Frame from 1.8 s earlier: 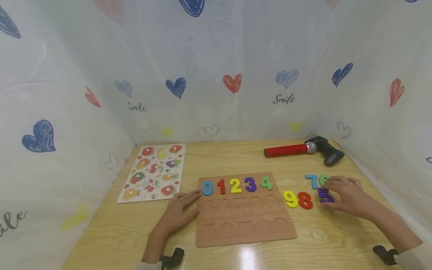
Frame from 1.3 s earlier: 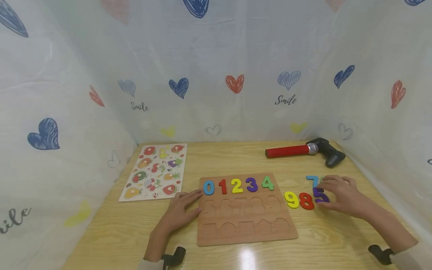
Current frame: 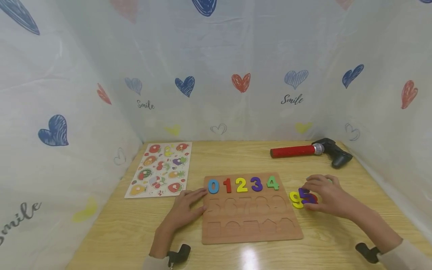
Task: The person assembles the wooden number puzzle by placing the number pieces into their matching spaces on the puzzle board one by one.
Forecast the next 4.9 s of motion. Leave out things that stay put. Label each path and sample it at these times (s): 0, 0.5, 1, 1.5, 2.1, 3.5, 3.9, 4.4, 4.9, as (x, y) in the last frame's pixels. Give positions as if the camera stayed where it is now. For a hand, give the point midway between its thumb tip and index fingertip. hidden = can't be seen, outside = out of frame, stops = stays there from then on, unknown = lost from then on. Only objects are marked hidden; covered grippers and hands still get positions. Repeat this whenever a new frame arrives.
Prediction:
purple number 5 piece: (306, 196) (300, 196) (290, 196) (285, 198) (278, 199) (259, 200) (251, 201) (242, 203) (232, 204)
right hand: (303, 200) (296, 200) (287, 200) (281, 201) (274, 202) (254, 203) (246, 205) (237, 207) (227, 208)

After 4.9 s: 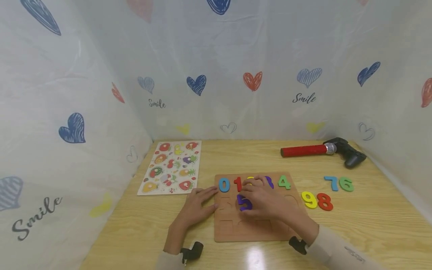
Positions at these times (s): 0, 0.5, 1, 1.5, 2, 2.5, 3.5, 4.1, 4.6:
purple number 5 piece: (244, 202) (241, 203) (238, 204) (233, 203) (228, 204) stops
right hand: (239, 207) (235, 208) (232, 209) (226, 207) (221, 207) (219, 209) (226, 206) (250, 203) (266, 200)

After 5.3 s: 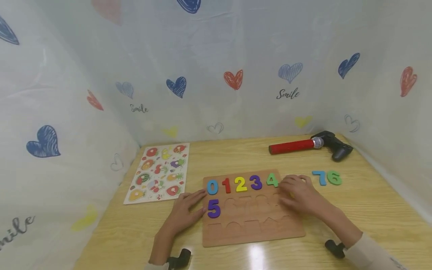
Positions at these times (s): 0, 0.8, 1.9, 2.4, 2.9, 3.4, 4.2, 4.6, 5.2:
green number 6 piece: (334, 178) (334, 178) (334, 178) (334, 178) (335, 178) (335, 178) (329, 181) (319, 184) (305, 189)
right hand: (278, 196) (303, 191) (323, 185) (330, 180) (333, 180) (334, 181) (328, 186) (318, 190) (304, 193)

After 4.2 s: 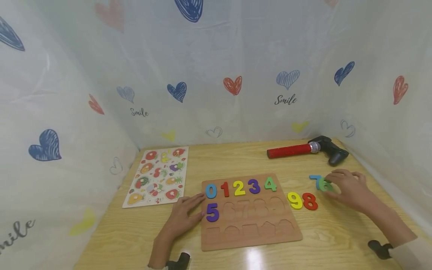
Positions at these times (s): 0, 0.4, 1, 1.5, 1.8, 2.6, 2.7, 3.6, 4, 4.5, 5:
green number 6 piece: (325, 185) (316, 188) (302, 193) (290, 196) (286, 196) (279, 198) (278, 198) (267, 201) (262, 204) (255, 205) (246, 208)
right hand: (325, 189) (315, 194) (301, 197) (288, 200) (284, 200) (277, 203) (277, 203) (265, 207) (259, 208) (252, 209) (242, 212)

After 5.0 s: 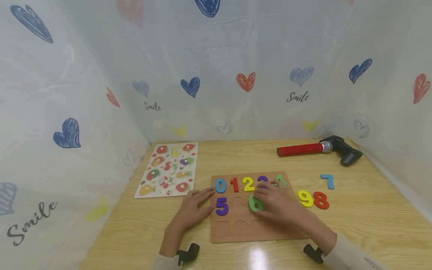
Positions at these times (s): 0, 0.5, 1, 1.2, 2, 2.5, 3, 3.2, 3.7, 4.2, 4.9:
green number 6 piece: (256, 203) (247, 205) (241, 205) stops
right hand: (252, 208) (244, 209) (238, 208) (236, 209) (235, 210) (251, 202) (277, 194) (285, 193) (304, 189) (316, 186) (326, 183)

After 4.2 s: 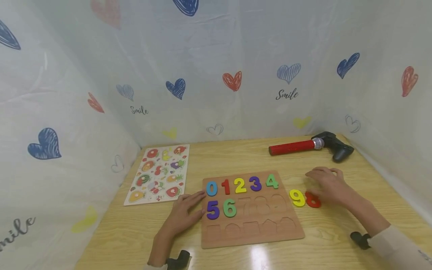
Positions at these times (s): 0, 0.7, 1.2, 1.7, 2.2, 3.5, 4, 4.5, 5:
blue number 7 piece: (320, 178) (321, 178) (320, 177) (322, 178) (321, 180) (302, 186) (293, 190) (287, 193) (280, 195)
right hand: (307, 185) (318, 182) (320, 180) (322, 181) (320, 184) (302, 193) (293, 197) (286, 199) (278, 200)

